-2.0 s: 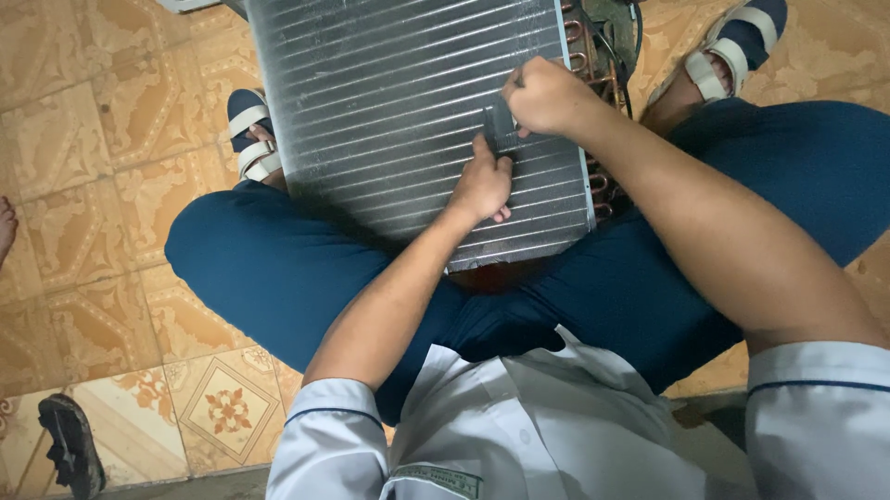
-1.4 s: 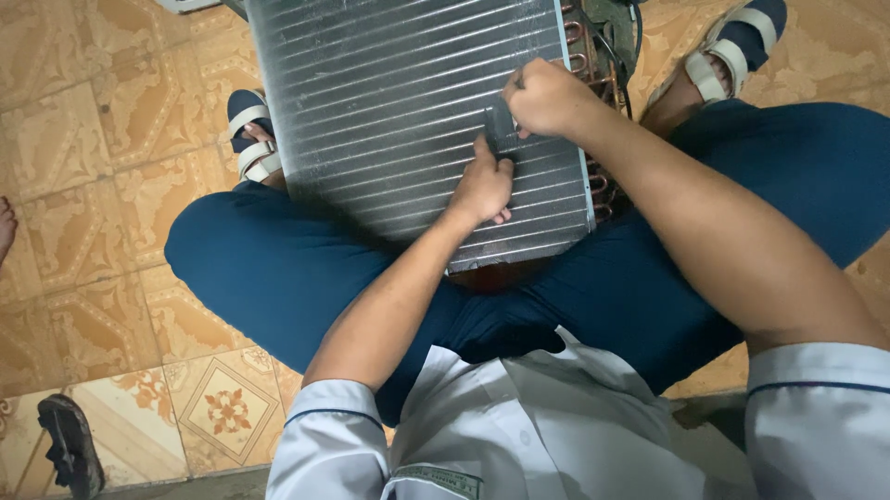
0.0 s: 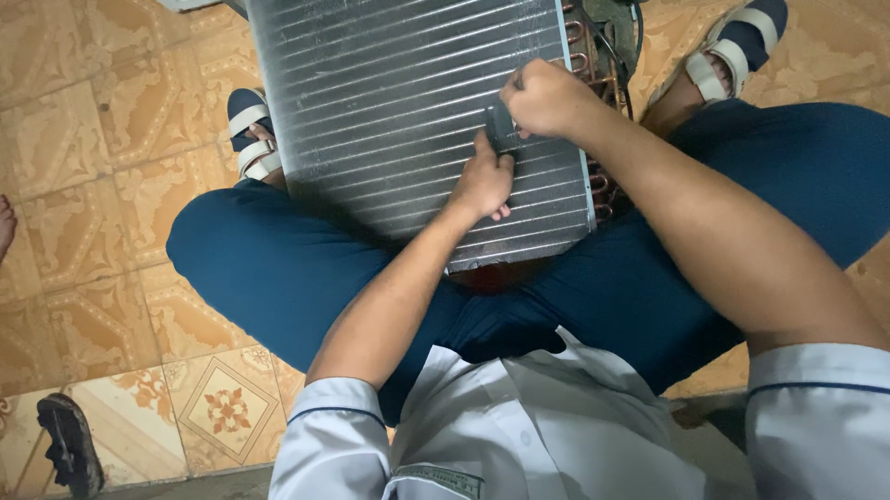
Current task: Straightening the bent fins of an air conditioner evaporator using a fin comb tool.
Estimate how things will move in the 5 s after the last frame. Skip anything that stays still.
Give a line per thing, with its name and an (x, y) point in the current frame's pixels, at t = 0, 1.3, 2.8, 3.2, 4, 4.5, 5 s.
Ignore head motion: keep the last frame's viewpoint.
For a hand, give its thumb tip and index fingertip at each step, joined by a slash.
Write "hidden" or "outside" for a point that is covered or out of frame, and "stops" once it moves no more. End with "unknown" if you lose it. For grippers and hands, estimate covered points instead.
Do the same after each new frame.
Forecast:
long gray fin-straightening blade: (498, 136) (498, 142) (429, 76) (469, 100) (476, 128) (482, 134) (495, 133)
flat gray fin comb: (509, 112) (507, 114) (520, 112) (519, 102) (530, 93) (544, 117) (526, 114)
left hand: (501, 158)/(482, 129) (505, 168)/(489, 161) (454, 94)/(430, 72) (474, 131)/(465, 96) (455, 157)/(458, 135) (466, 169)/(463, 151) (474, 167)/(475, 148)
right hand: (511, 91)/(516, 110) (510, 93)/(518, 108) (532, 98)/(540, 93) (535, 89)/(531, 72) (544, 102)/(555, 92) (579, 128)/(583, 120) (564, 121)/(566, 118)

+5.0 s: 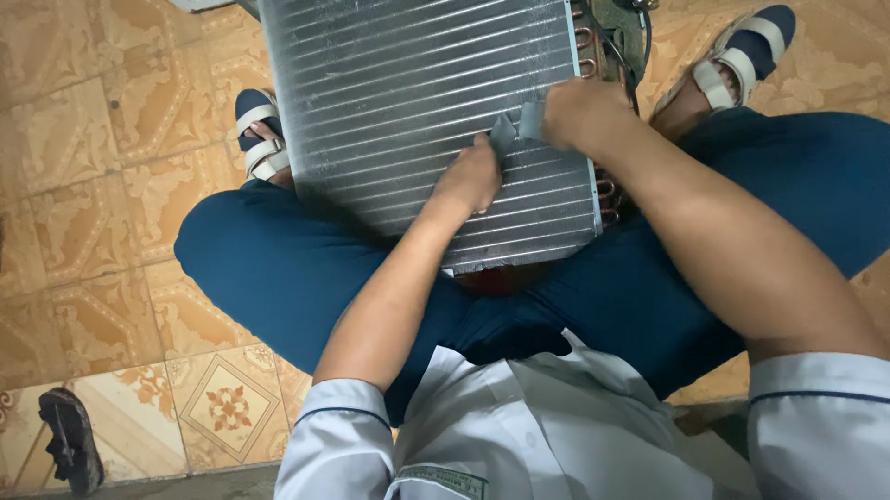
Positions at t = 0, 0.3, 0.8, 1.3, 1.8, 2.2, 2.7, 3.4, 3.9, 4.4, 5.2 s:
left hand: (479, 171)/(480, 152) (482, 174)/(481, 156) (488, 175)/(484, 157) (485, 176)/(482, 157) (478, 170)/(474, 150) (475, 169)/(475, 149) (480, 172)/(476, 143) (480, 173)/(477, 146) (483, 172)/(483, 153) (504, 169)/(499, 149) (502, 172)/(495, 156)

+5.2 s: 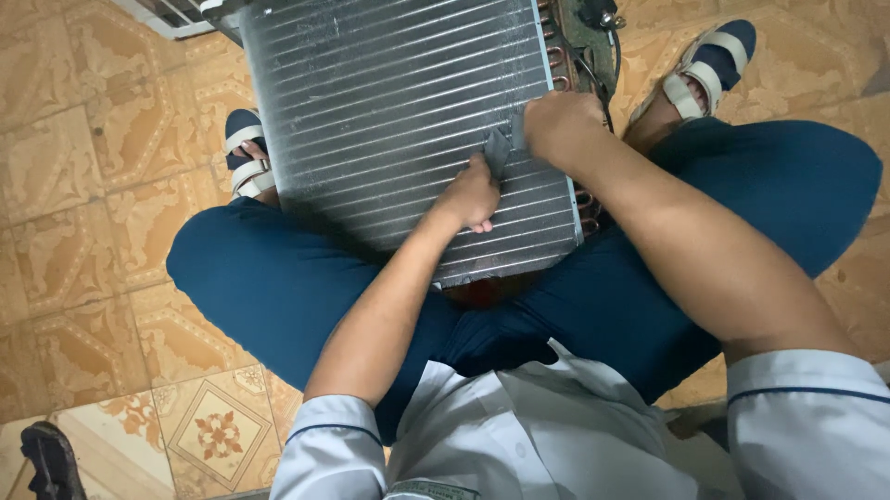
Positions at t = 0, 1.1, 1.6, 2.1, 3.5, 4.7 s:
flat gray fin comb: (519, 131) outside hidden hidden (541, 125) (539, 127)
right hand: (551, 135)/(554, 135) outside unknown

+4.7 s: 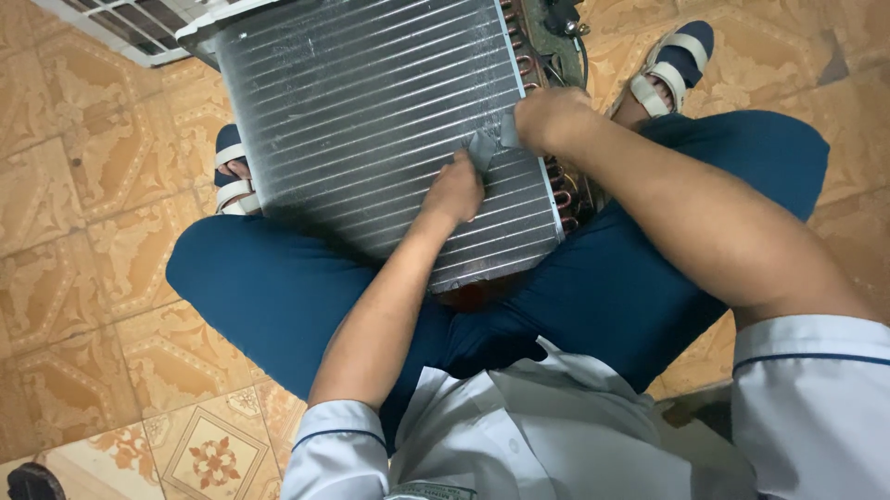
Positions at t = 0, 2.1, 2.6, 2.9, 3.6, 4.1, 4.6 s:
long gray fin-straightening blade: (480, 151) (460, 170) (473, 167) (474, 156) (478, 159) stops
flat gray fin comb: (509, 129) hidden (544, 123) (518, 138) (504, 142) stops
left hand: (467, 183)/(463, 166) (447, 206)/(439, 181) (461, 197)/(451, 172) (463, 192)/(454, 165) (469, 187)/(458, 166) (472, 191)/(466, 178) (481, 191)/(475, 183)
right hand: (544, 137)/(546, 133) outside (576, 109)/(580, 118) (544, 137)/(548, 140) (532, 134)/(531, 127) (531, 141)/(534, 135) (529, 137)/(533, 141)

